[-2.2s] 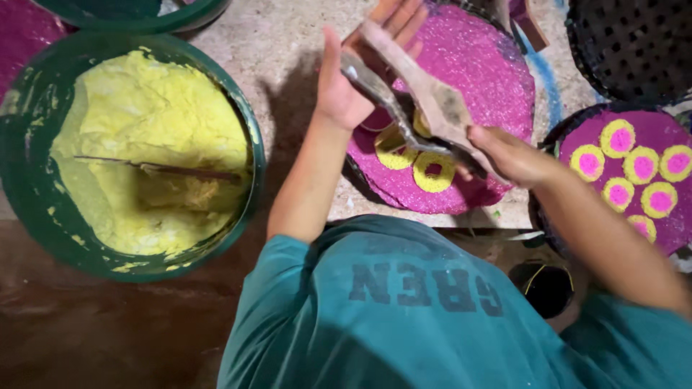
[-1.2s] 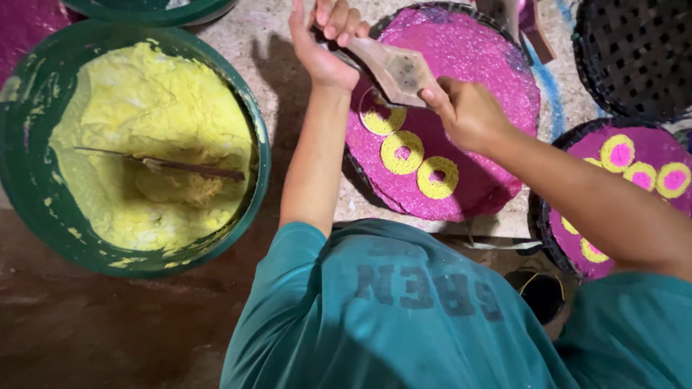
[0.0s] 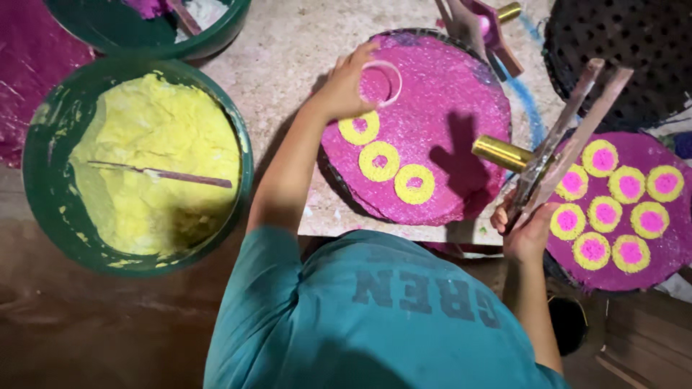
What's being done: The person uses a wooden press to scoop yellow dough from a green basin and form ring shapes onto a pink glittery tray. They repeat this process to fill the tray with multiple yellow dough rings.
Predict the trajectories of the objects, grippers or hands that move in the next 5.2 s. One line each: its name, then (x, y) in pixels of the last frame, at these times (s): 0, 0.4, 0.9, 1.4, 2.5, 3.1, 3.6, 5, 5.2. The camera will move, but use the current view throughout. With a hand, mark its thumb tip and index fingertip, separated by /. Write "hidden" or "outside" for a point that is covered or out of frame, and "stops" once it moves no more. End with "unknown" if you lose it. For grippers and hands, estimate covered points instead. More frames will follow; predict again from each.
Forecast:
wooden dough press with brass barrel: (544, 164) (435, 209) (337, 299) (43, 241) outside outside (63, 230) outside outside
wooden-handled knife: (160, 173) (160, 173) (160, 173) (160, 173) hidden (104, 217) (72, 231) outside outside
left hand: (375, 112)/(375, 50) (431, 265)/(486, 218) (294, 269)/(298, 263) (79, 273)/(85, 257) outside outside (89, 237)/(63, 206) (28, 235)/outside (42, 230)/outside
right hand: (562, 205)/(512, 195) (478, 247)/(503, 205) (387, 315)/(386, 280) (32, 192)/outside (89, 168)/(73, 158) (117, 219)/(117, 215) (60, 250)/(44, 239) outside outside

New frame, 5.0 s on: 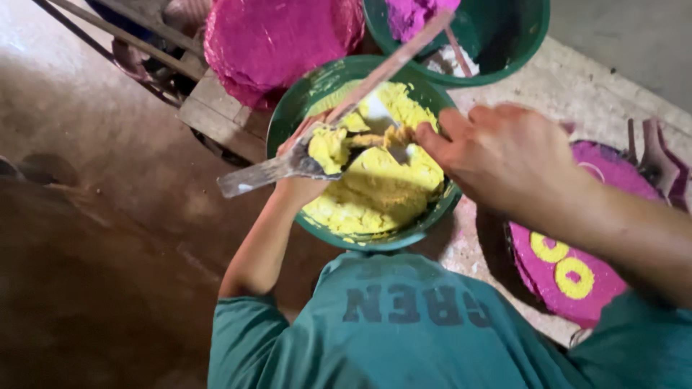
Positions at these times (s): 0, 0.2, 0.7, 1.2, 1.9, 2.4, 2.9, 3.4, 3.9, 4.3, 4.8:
wooden dough press with brass barrel: (322, 146) (337, 136) (322, 112) (318, 103) (594, 229) outside outside outside outside (657, 263) (652, 220)
thin white ring mold: (588, 176) (588, 176) (588, 176) (588, 176) (588, 176) (588, 176) (588, 176) (588, 176) (592, 215) (594, 223) (594, 223)
round pink glittery tray: (589, 232) (589, 232) (589, 232) (589, 232) (589, 232) (589, 232) (593, 215) (618, 229) (663, 232) stops
wooden-handled knife: (400, 135) (379, 145) (369, 159) (369, 156) (429, 155) (477, 155) stops
left hand: (342, 155)/(334, 118) (365, 158)/(353, 115) (334, 111)/(318, 77) (322, 97)/(312, 69) (527, 256)/(547, 224) outside (587, 146)/(574, 118) (535, 221)/(519, 190) (567, 241)/(584, 228) (638, 161)/outside (610, 137)/(630, 144)
right hand: (460, 158)/(449, 151) (408, 154)/(405, 145) (385, 180)/(380, 155) (386, 178)/(383, 157) outside/(691, 155) outside outside outside outside (680, 296)/(607, 298) (685, 254)/(638, 281)

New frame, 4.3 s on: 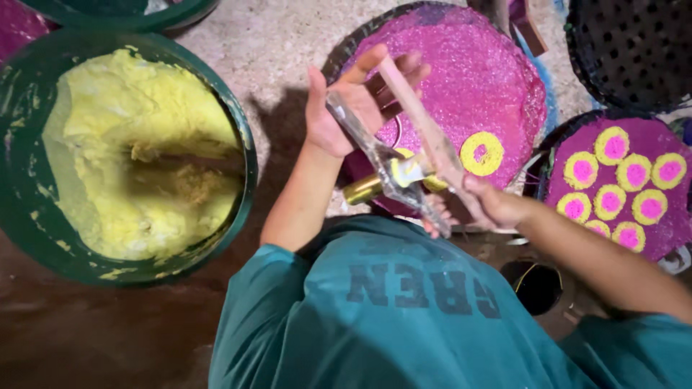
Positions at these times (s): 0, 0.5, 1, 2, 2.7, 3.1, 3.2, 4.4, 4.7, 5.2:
wooden dough press with brass barrel: (416, 164) (404, 111) (403, 97) (520, 111) (519, 107) (431, 68) (419, 58) (464, 57) (559, 80) (596, 129)
thin white ring mold: (381, 128) (381, 128) (381, 128) (374, 121) (391, 72) (391, 76) (391, 76) (391, 76) (387, 76) (430, 35)
left hand: (309, 75)/(380, 52) (302, 38)/(323, 39) (318, 20)/(334, 27) (374, 151)/(382, 86) (395, 95)/(391, 23) outside outside outside (402, 108)/(380, 40) (445, 74)/outside
right hand: (466, 175)/(425, 196) (452, 131)/(442, 167) (443, 119)/(448, 144) (568, 153)/(497, 151) (568, 153)/(492, 156) (472, 77)/(458, 122) (463, 61)/(460, 110) (516, 69)/(504, 107) (590, 122)/(530, 126) (593, 187)/(559, 159)

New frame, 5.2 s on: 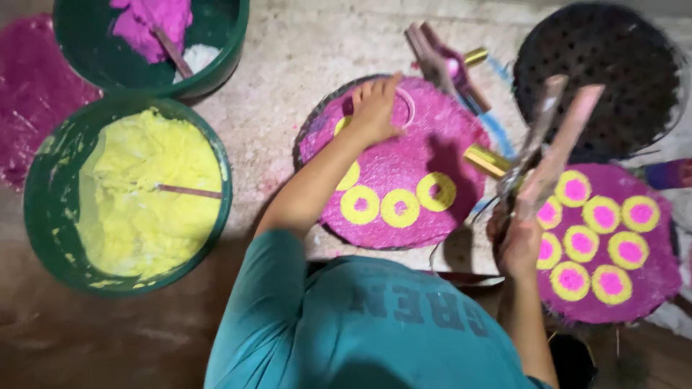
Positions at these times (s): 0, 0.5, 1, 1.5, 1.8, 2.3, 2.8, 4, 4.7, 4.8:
wooden dough press with brass barrel: (528, 178) (396, 285) (181, 331) outside outside (13, 232) outside outside outside outside
wooden-handled knife: (164, 188) (164, 188) (164, 188) (164, 188) (153, 179) (92, 203) (81, 193) (145, 198) (145, 188) (154, 184)
left hand: (405, 137)/(400, 70) (380, 274)/(397, 232) (148, 330)/(150, 314) outside/(2, 279) outside (33, 242)/outside outside outside outside outside
right hand: (530, 227)/(506, 205) (431, 287)/(427, 228) (207, 345)/(226, 314) (45, 216)/(20, 185) (102, 206)/(108, 195) (7, 251)/(12, 240) (12, 243)/(32, 257) (62, 250)/(51, 239) (55, 237)/(46, 225) (37, 239)/(22, 228)

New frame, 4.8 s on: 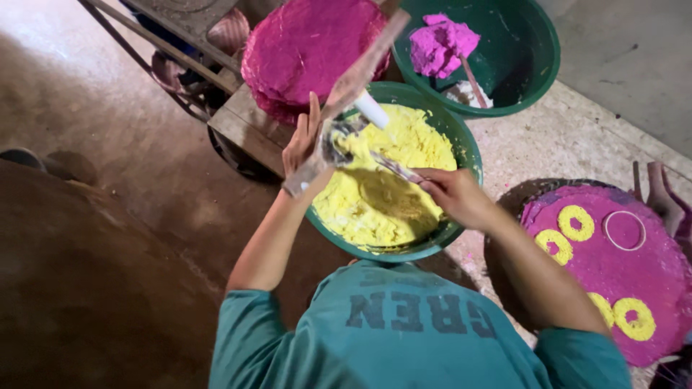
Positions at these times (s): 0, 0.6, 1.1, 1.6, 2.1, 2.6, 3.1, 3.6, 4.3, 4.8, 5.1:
wooden dough press with brass barrel: (335, 132) (279, 102) (573, 242) (667, 315) outside outside outside (657, 293) (656, 235) (663, 225) (658, 236)
thin white ring mold: (625, 230) (625, 230) (625, 230) (625, 230) (625, 230) (625, 230) (579, 238) (673, 240) stops
round pink glittery tray: (603, 272) (603, 272) (603, 272) (603, 272) (595, 259) (631, 265) (689, 260) stops
wooden-handled knife: (398, 169) (381, 180) (368, 175) stops
left hand: (335, 135)/(311, 94) (303, 131)/(298, 116) (519, 259)/(536, 231) (641, 335)/(636, 317) (573, 179)/(577, 178) (549, 235)/(534, 207) (589, 257)/(593, 254) (659, 184)/outside (617, 162)/(632, 172) (633, 148)/(644, 159) (626, 160)/(638, 172)
right hand: (414, 183)/(405, 168) (421, 194)/(413, 164) outside outside outside outside outside (664, 321)/(611, 323) (691, 265)/(657, 296) (688, 255)/(658, 269) (685, 265)/(662, 291)

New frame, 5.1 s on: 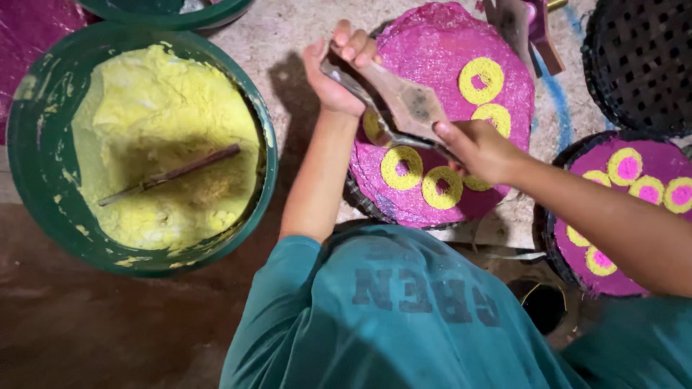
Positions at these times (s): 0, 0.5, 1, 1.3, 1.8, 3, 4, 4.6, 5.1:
wooden dough press with brass barrel: (402, 108) (493, 56) (547, 118) (567, 143) (491, 149) (447, 109) (565, 168) (550, 158) (436, 155)
thin white ring mold: (384, 123) (384, 123) (400, 116) (436, 126) (448, 136) (448, 136) (442, 139) (402, 68) (402, 68)
left hand: (318, 39)/(338, 47) (386, 118)/(380, 62) (388, 145)/(393, 82) (421, 150)/(442, 91) (419, 52)/(477, 49) (368, 29)/(389, 57) (420, 162)/(456, 103) (458, 144)/(485, 50) (435, 235)/(435, 176)
right hand: (440, 125)/(447, 153) (525, 100)/(491, 100) (568, 175)/(524, 153) (587, 202)/(537, 174) (522, 170)/(499, 197) (481, 128)/(481, 143) (593, 209)/(540, 210) (568, 193)/(522, 225) (477, 217)/(454, 190)

